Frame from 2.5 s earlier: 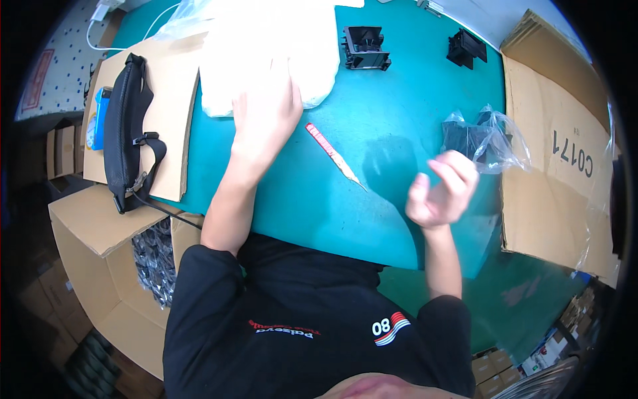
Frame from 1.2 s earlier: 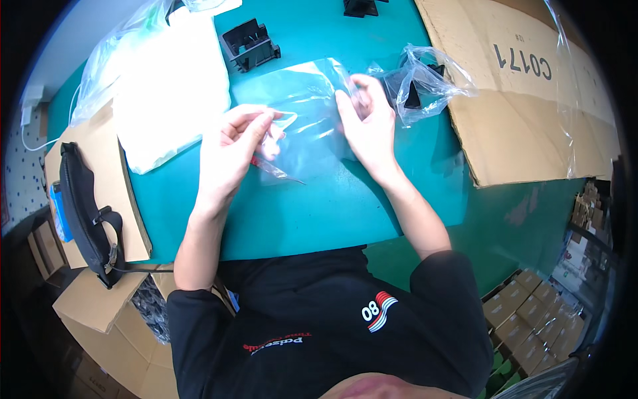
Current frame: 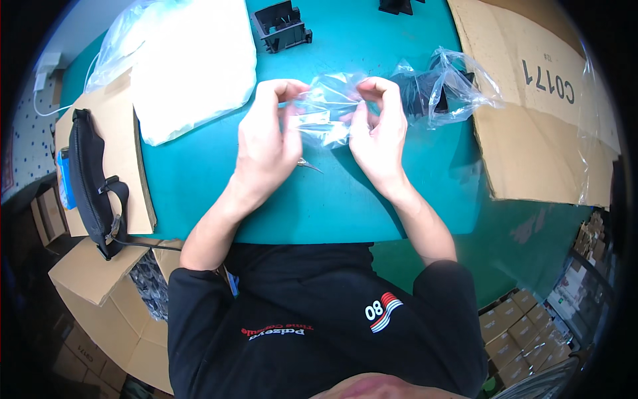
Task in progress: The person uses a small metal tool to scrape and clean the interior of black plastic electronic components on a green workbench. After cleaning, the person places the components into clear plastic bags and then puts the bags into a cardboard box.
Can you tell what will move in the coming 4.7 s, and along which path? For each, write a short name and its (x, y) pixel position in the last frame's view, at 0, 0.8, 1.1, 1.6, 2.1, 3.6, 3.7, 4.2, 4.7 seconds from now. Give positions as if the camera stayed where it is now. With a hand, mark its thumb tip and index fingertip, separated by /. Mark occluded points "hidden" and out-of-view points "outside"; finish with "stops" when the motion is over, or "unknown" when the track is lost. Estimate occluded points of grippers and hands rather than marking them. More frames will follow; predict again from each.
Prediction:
black plastic housing: (282, 28) (282, 28) (282, 28) (294, 60) (328, 119) (300, 90) (305, 91) (340, 96) (324, 93)
clear plastic bag: (326, 110) (312, 106) (342, 106) (348, 96) (341, 82) (317, 61) (319, 65) (343, 83) (326, 93)
left hand: (296, 114)/(295, 95) (308, 108)/(305, 58) (293, 60)/(274, 27) (285, 90)/(250, 33) (306, 143)/(321, 100) (326, 108)/(281, 88) (331, 118)/(282, 87) (327, 102)/(319, 82) (295, 92)/(296, 74)
right hand: (351, 108)/(363, 82) (342, 113)/(326, 74) (361, 96)/(352, 72) (370, 86)/(365, 72) (363, 91)/(356, 67) (341, 102)/(351, 109) (324, 115)/(335, 112) (341, 106)/(363, 113) (378, 97)/(372, 68)

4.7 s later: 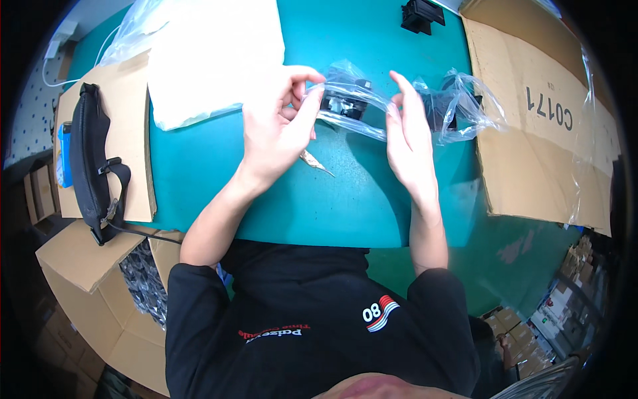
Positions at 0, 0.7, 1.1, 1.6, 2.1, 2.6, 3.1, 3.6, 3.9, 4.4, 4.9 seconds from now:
black plastic housing: (345, 100) (359, 121) (370, 111) (348, 96) (371, 105) (356, 94) (361, 90) (387, 51) (390, 51) (382, 50) (392, 51)
clear plastic bag: (347, 100) (359, 117) (369, 108) (347, 97) (368, 100) (355, 90) (360, 86) (389, 48) (392, 48) (384, 46) (392, 48)
bagged black plastic housing: (435, 108) (435, 108) (435, 108) (378, 92) (384, 100) (390, 108) (387, 102) (408, 69) (407, 70) (403, 67) (417, 69)
bagged black plastic housing: (465, 106) (465, 106) (465, 106) (465, 106) (465, 106) (465, 106) (465, 106) (453, 91) (446, 93) stops
left hand: (319, 95)/(322, 78) (350, 149)/(364, 108) (355, 127)/(361, 113) (334, 104)/(347, 84) (369, 131)/(393, 97) (369, 129)/(382, 106) (379, 123)/(389, 103) (403, 86)/(405, 66) (404, 87)/(416, 59) (414, 105)/(438, 79) (429, 109)/(449, 70)
right hand: (393, 110)/(391, 82) (378, 123)/(374, 107) (405, 139)/(435, 108) (372, 108)/(379, 106) (389, 105)/(398, 89) (417, 116)/(422, 89) (455, 107)/(502, 93) (445, 87)/(460, 89) (449, 90)/(460, 82) (448, 105)/(467, 83) (451, 99)/(460, 80)

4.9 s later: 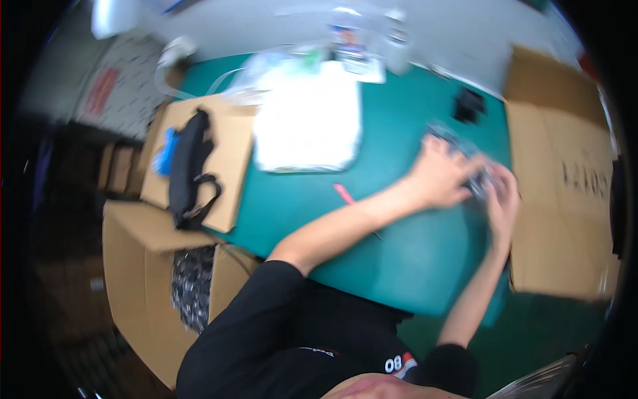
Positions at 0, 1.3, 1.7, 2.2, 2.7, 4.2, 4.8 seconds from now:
black plastic housing: (439, 142) (330, 327) (149, 281) hidden hidden hidden hidden
clear plastic bag: (439, 139) (330, 327) (149, 281) hidden hidden hidden hidden
bagged black plastic housing: (462, 157) (337, 315) (143, 269) hidden hidden hidden hidden
bagged black plastic housing: (482, 181) (351, 298) (145, 253) (173, 229) hidden hidden hidden
left hand: (465, 192)/(482, 156) (315, 313)/(328, 297) (138, 267)/(138, 259) (173, 225)/(169, 224) (170, 221)/(165, 215) (158, 241)/(159, 240) (181, 329)/(177, 307)
right hand: (487, 183)/(495, 165) (517, 172)/(507, 162) (491, 160)/(488, 156) (476, 169)/(479, 169) (463, 172)/(464, 170) (469, 166)/(471, 162) (463, 107)/(463, 91)

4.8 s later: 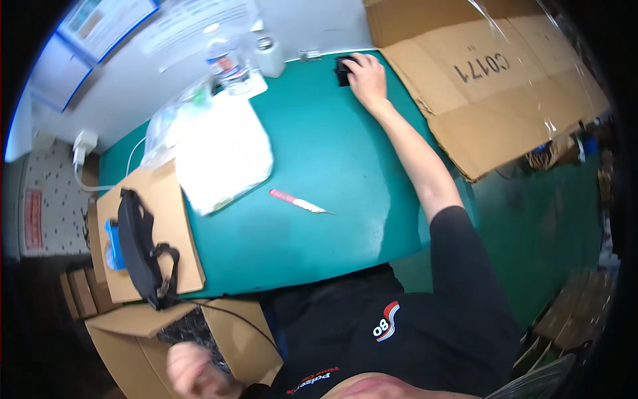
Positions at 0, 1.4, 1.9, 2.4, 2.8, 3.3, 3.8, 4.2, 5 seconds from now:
red-handled metal scraping knife: (300, 202) (314, 145) (319, 165) (327, 172) (330, 178) (330, 179) (330, 178) (331, 171) (331, 172)
black plastic housing: (348, 71) (357, 153) (357, 165) stops
left hand: (210, 385)/(195, 365) (309, 151)/(312, 141) (318, 172)/(316, 163) (324, 179)/(325, 166) (330, 187)/(328, 173) (329, 188)/(325, 179) (327, 186)/(326, 177) (330, 180)/(325, 178) (329, 179)/(324, 176)
right hand: (351, 73)/(345, 59) (348, 170)/(352, 135) (346, 184)/(348, 148) (342, 190)/(343, 147) stops

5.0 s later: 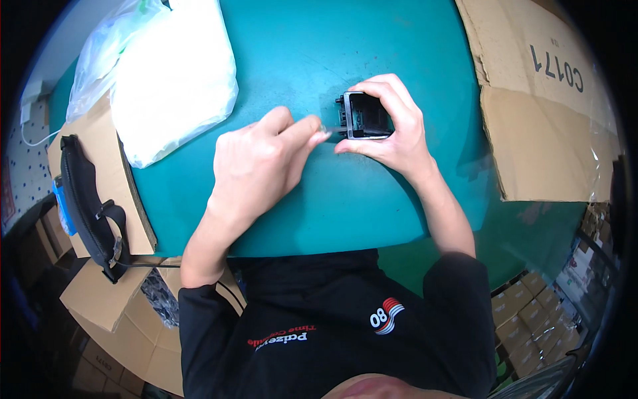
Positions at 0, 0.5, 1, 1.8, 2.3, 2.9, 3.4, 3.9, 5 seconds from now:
red-handled metal scraping knife: (325, 130) (323, 137) (321, 107) (309, 89) (320, 108) (338, 128) (337, 131) (340, 140) (333, 151)
black plastic housing: (365, 116) (364, 116) (365, 114) (364, 115) (362, 131) (363, 153) (362, 158) (360, 157) (364, 146)
left hand: (320, 135)/(312, 129) (318, 144)/(310, 137) (318, 114)/(307, 111) (308, 94)/(297, 93) (316, 118)/(320, 103) (331, 134)/(338, 116) (327, 138)/(336, 118) (318, 146)/(331, 125) (321, 158)/(320, 151)
right hand: (334, 146)/(354, 91) (334, 147)/(353, 91) (332, 144)/(362, 90) (333, 143)/(364, 91) (358, 154)/(362, 90) (391, 168)/(352, 101) (399, 175)/(349, 107) (392, 169)/(347, 109) (344, 202)/(366, 126)

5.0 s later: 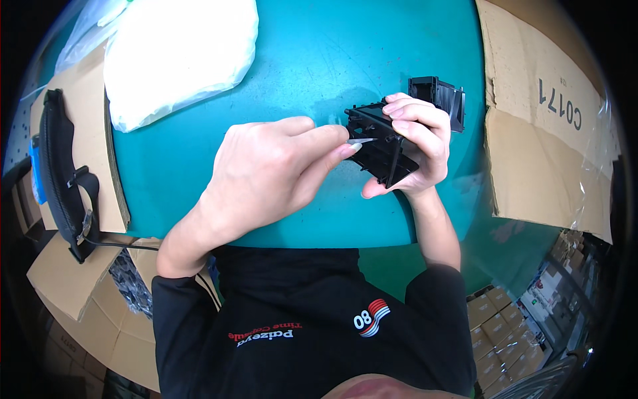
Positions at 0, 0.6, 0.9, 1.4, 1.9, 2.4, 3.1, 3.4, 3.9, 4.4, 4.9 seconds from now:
red-handled metal scraping knife: (350, 142) (342, 128) (338, 121) (355, 140) (352, 139) (353, 143) (316, 124) (309, 140) (317, 153) stops
black plastic housing: (384, 143) (378, 142) (403, 135) (390, 123) (387, 126) (385, 131) (380, 115) (372, 133) (384, 151) (378, 158) (380, 159)
left hand: (335, 147)/(336, 140) (329, 140)/(323, 135) (328, 129)/(335, 103) (341, 144)/(357, 115) (338, 144)/(352, 117) (346, 150)/(350, 127) (358, 170)/(355, 84) (348, 158)/(360, 89) (333, 164)/(368, 126) (315, 163)/(357, 143) (320, 173)/(354, 137)
right hand: (351, 197)/(391, 123) (342, 182)/(375, 116) (408, 198)/(427, 94) (444, 101)/(377, 89) (442, 97)/(361, 88) (435, 104)/(358, 90) (351, 150)/(394, 72) (348, 165)/(428, 82) (363, 172)/(407, 110) (353, 194)/(397, 116) (354, 194)/(401, 116)

